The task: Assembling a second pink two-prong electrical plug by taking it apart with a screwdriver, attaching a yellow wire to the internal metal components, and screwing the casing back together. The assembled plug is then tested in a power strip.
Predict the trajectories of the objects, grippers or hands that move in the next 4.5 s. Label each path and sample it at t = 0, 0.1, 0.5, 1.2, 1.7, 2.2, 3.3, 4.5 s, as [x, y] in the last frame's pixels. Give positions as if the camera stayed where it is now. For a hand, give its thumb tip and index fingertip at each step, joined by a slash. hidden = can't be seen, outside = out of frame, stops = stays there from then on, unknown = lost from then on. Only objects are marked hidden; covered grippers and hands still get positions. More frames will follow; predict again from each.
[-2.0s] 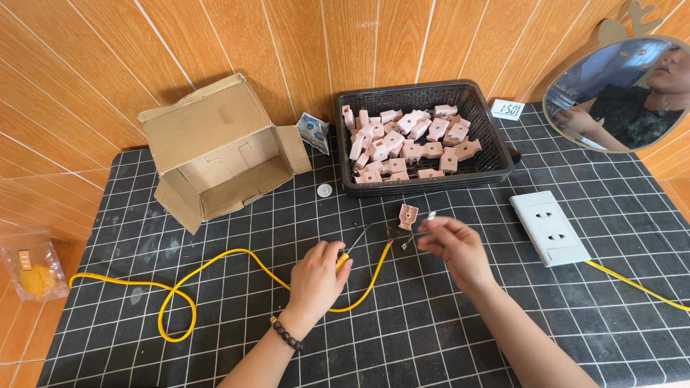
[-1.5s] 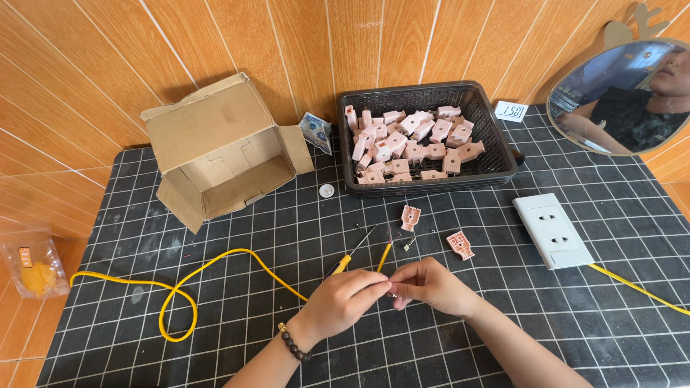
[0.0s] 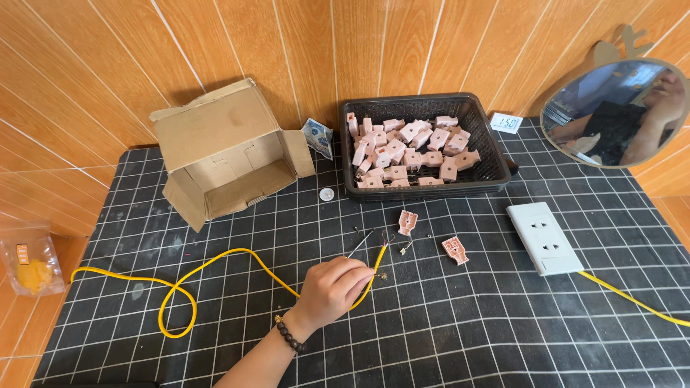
yellow-handled screwdriver: [347, 257] [347, 257] [347, 257] [347, 257] [347, 257] [347, 257] [351, 250] [363, 261]
pink plug casing half: [455, 250] [455, 250] [455, 250] [382, 272] [385, 279] [387, 283] [415, 233] [417, 240]
left hand: [369, 274]/[371, 272] [370, 275]/[371, 272] [370, 275]/[370, 275] [365, 277]/[368, 270] [367, 279]/[369, 275] [364, 280]/[371, 277] [341, 254]/[344, 238] [359, 271]/[363, 261]

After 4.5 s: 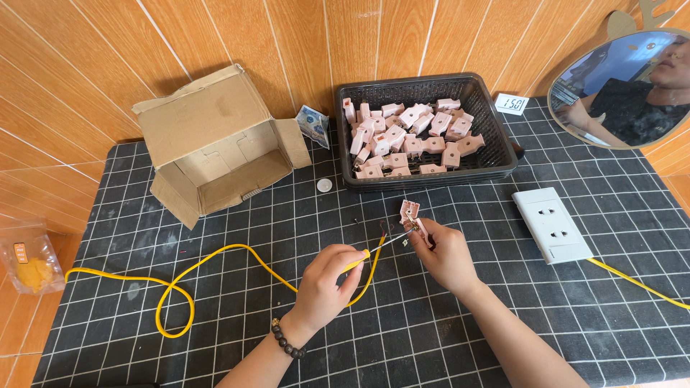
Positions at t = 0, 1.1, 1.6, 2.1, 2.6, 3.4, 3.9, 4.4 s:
left hand: [360, 265]/[364, 254] [355, 264]/[351, 236] [361, 266]/[359, 240] [354, 264]/[353, 237] [354, 265]/[355, 241] [365, 268]/[371, 258] [368, 274]/[375, 260] [370, 275]/[375, 261]

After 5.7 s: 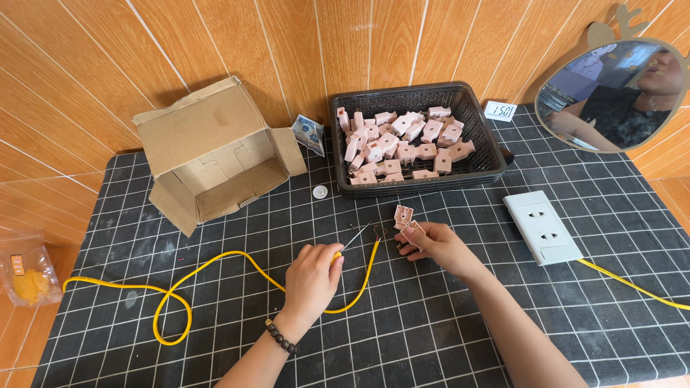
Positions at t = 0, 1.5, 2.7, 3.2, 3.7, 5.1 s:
pink plug casing half: [413, 234] [404, 264] [386, 273] [383, 277] [382, 274] [390, 248]
left hand: [340, 258]/[341, 247] [371, 283]/[378, 257] [359, 274]/[367, 270] [363, 276]/[370, 275] [360, 273]/[365, 265] unknown
right hand: [407, 228]/[398, 237] [399, 262]/[382, 280] [383, 264]/[373, 287] [377, 285]/[377, 294] [378, 281]/[373, 290] [382, 251]/[380, 263]

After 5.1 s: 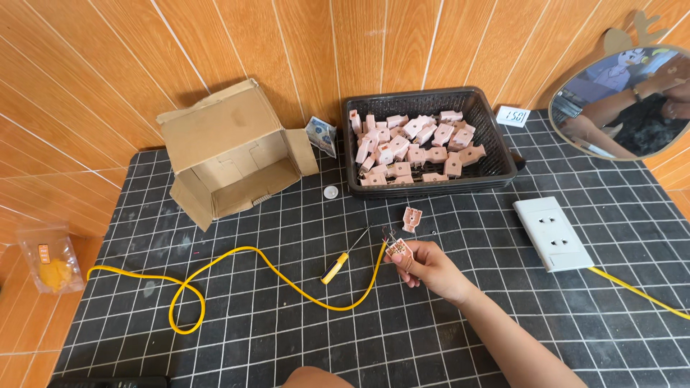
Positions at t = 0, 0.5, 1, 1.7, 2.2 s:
yellow-handled screwdriver: [341, 261] [341, 261] [341, 261] [339, 261] [360, 253]
pink plug casing half: [399, 251] [400, 252] [401, 253] [415, 236] [418, 234]
right hand: [391, 254]/[388, 266] [391, 254]/[389, 266] [392, 253]/[389, 265] [411, 239]/[398, 243] [414, 237]/[402, 240]

